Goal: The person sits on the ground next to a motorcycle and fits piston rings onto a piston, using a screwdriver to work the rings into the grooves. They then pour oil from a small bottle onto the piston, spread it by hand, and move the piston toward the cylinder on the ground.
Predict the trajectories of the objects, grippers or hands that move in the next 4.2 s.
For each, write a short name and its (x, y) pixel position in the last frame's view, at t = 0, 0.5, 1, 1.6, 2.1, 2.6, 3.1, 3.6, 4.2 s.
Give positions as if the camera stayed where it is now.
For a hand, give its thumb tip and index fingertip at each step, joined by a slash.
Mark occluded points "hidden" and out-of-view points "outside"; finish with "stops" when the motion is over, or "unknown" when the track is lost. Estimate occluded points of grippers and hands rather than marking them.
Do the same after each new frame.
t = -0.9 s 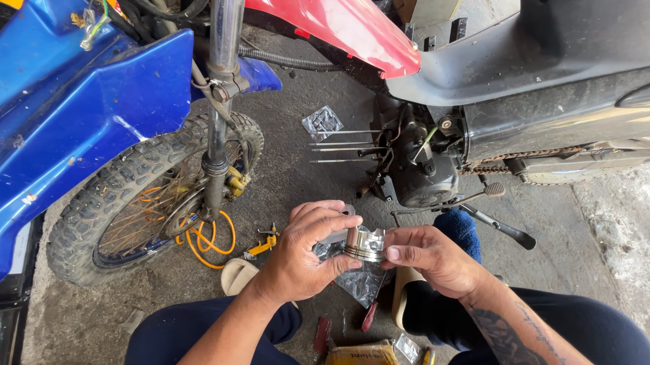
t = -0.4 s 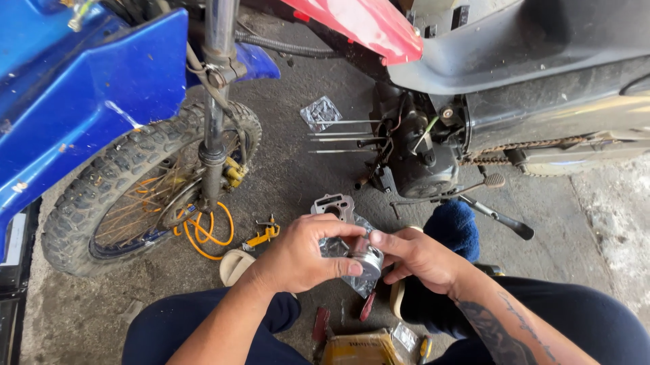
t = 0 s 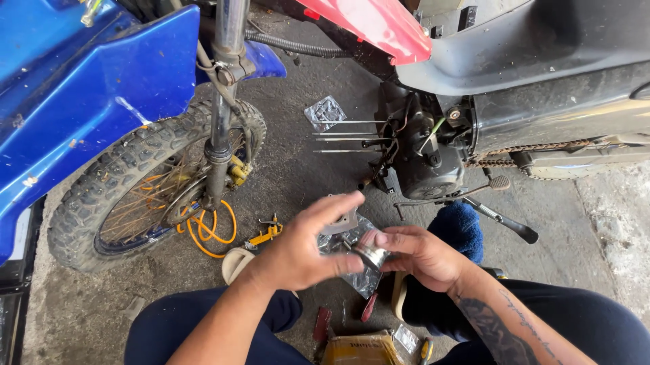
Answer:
silver piston with rings: (371, 251) (375, 222) (372, 220) (373, 222) (371, 221) (368, 222) (325, 191) (336, 199) (319, 204)
left hand: (366, 261)/(359, 196) (367, 250)/(348, 198) (372, 252)/(353, 200) (373, 254)/(354, 201) (372, 252)/(356, 202) (370, 250)/(355, 210) (316, 200)/(316, 179) (336, 218)/(328, 184) (322, 225)/(309, 188)
right hand: (371, 238)/(368, 247) (390, 230)/(376, 208) (387, 230)/(370, 209) (386, 230)/(368, 211) (384, 231)/(366, 212) (380, 228)/(362, 217) (404, 193)/(376, 204) (365, 242)/(353, 202) (360, 233)/(349, 211)

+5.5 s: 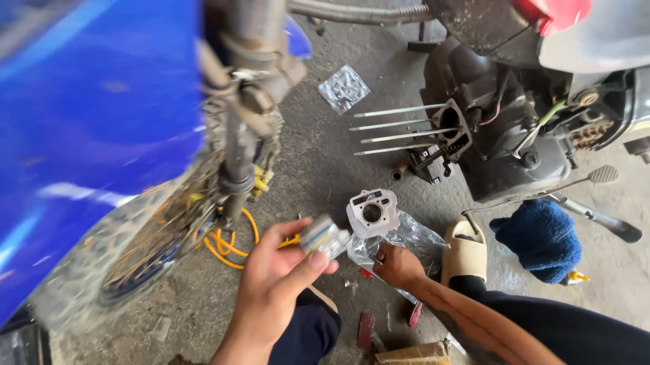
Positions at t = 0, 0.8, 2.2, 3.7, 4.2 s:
silver piston with rings: (325, 238) (418, 233) (388, 272) (326, 161) (335, 159)
steel piston pin: hidden (449, 266) (420, 323) (335, 172) (343, 176)
silver engine cylinder block: (373, 213) (373, 213) (373, 213) (373, 242) (368, 239)
left hand: (321, 263)/(313, 227) (429, 276)/(394, 216) (361, 289)/(356, 235) (335, 165)/(312, 148) (341, 173)/(323, 148)
right hand: (380, 265)/(383, 261) (456, 293)/(467, 283) outside/(424, 329) (377, 236)/(376, 221) (392, 228)/(387, 224)

